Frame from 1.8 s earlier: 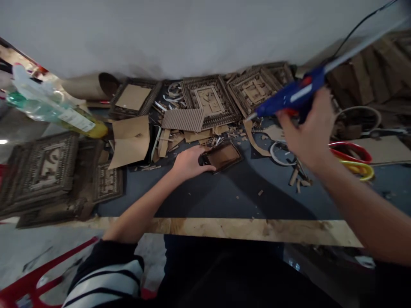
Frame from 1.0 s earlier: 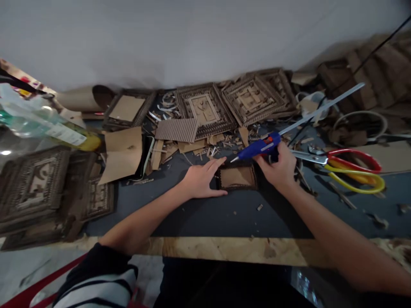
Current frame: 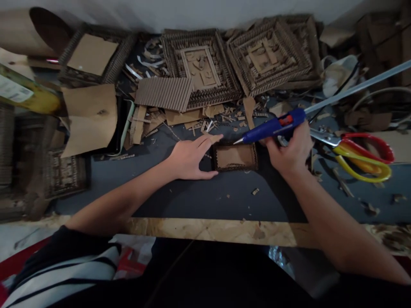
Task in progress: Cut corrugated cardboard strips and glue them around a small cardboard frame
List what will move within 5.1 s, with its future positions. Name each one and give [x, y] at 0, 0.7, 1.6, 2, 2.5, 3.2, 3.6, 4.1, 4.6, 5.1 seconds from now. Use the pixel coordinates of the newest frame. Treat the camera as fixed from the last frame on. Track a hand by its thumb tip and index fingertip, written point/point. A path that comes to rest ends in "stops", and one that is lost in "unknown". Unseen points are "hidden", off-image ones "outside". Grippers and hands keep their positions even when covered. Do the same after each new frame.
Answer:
blue hot glue gun: [275, 127] [256, 133] [272, 125] [281, 124] [269, 116] [268, 117] [269, 115] [257, 124] [257, 119] [264, 116]
left hand: [215, 169]/[221, 135] [222, 158]/[212, 113] [226, 169]/[213, 113] [222, 167]/[217, 118] [222, 165]/[219, 121] [221, 163]/[218, 127] [220, 165]/[217, 126] [219, 164]/[216, 125] [219, 161]/[216, 126] [218, 158]/[216, 124]
right hand: [263, 134]/[283, 111] [252, 140]/[260, 125] [256, 136]/[278, 116] [265, 136]/[291, 115] [256, 132]/[273, 111] [255, 128]/[274, 111] [256, 128]/[276, 107] [251, 132]/[264, 112] [250, 130]/[259, 112] [254, 129]/[268, 112]

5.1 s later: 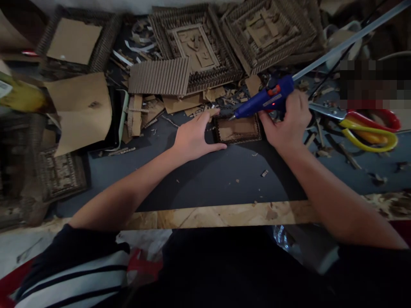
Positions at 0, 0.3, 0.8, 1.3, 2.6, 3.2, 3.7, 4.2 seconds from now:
left hand: [223, 146]/[217, 111] [224, 147]/[218, 111] [231, 147]/[218, 100] [230, 148]/[217, 99] [229, 150]/[215, 103] [233, 117]/[227, 96] [289, 278]/[289, 270] [285, 234]/[292, 231]
right hand: [257, 112]/[271, 93] [261, 112]/[275, 92] [262, 112]/[277, 91] [261, 112]/[278, 91] [260, 111]/[272, 94] [262, 111]/[272, 96] [261, 112]/[267, 101] [259, 113]/[269, 100]

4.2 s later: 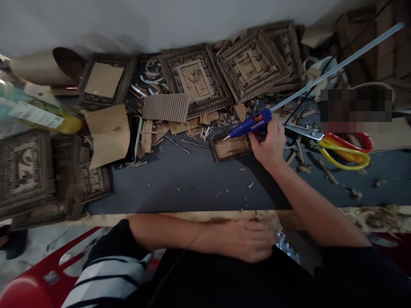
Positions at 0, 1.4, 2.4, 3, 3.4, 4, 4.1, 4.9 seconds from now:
blue hot glue gun: [252, 124] [248, 126] [246, 125] [249, 124] [251, 123] [256, 125] [259, 123] [269, 119]
left hand: [262, 237]/[270, 236] [224, 161]/[217, 131] [224, 161]/[218, 132] [225, 162]/[218, 132] [225, 161]/[219, 132] [222, 159]/[216, 133] stops
right hand: [248, 132]/[258, 121] [245, 134]/[249, 118] [248, 134]/[247, 119] [250, 133]/[250, 119] [253, 132]/[253, 118] [262, 132]/[258, 118] [264, 132]/[261, 118] [262, 130]/[279, 115]

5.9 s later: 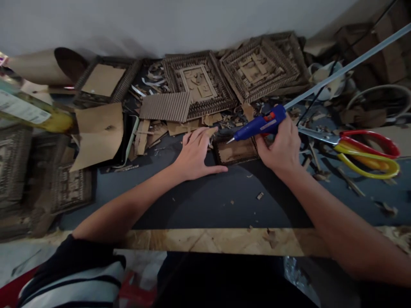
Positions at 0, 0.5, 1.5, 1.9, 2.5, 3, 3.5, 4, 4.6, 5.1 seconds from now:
blue hot glue gun: [263, 124] [271, 120] [258, 130] [263, 125] [266, 126] [265, 127] [270, 124] [275, 123] [269, 125] [282, 121]
left hand: [227, 173]/[218, 132] [228, 178]/[223, 136] [231, 179]/[223, 134] [227, 173]/[222, 141] [226, 169]/[219, 143] [226, 170]/[218, 144] [226, 170]/[218, 144] [226, 171]/[219, 143] [226, 172]/[220, 144] [224, 168]/[220, 131]
right hand: [253, 139]/[268, 111] [260, 135]/[277, 116] [256, 138]/[263, 122] [257, 138]/[268, 121] [262, 137]/[269, 121] [265, 138]/[269, 122] [269, 139]/[273, 123] [274, 137]/[279, 120] [277, 135]/[273, 118] [271, 135]/[292, 114]

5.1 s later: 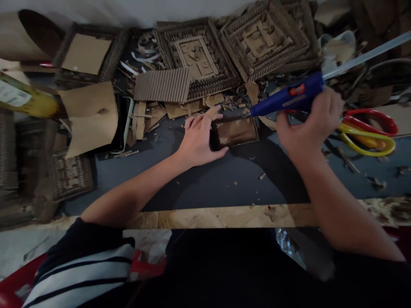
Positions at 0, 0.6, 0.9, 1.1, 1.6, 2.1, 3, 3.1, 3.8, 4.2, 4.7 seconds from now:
blue hot glue gun: [290, 96] [293, 95] [289, 95] [282, 98] [266, 103] [264, 101] [258, 106] [256, 105] [262, 104] [268, 99] [265, 101]
left hand: [228, 148]/[224, 109] [228, 144]/[221, 107] [232, 147]/[222, 107] [230, 146]/[219, 109] [233, 148]/[225, 117] [232, 148]/[225, 116] [233, 149]/[227, 118] [233, 148]/[226, 117] [233, 148]/[225, 120] [232, 148]/[222, 120] [233, 148]/[222, 118]
right hand: [278, 112]/[303, 87] [269, 111]/[296, 84] [266, 116]/[289, 91] [261, 118]/[283, 93] [254, 118]/[272, 98] [256, 117]/[266, 97] [253, 117]/[261, 100] [253, 117]/[260, 101] [255, 118]/[267, 104] [259, 116]/[270, 101] [256, 118]/[269, 102]

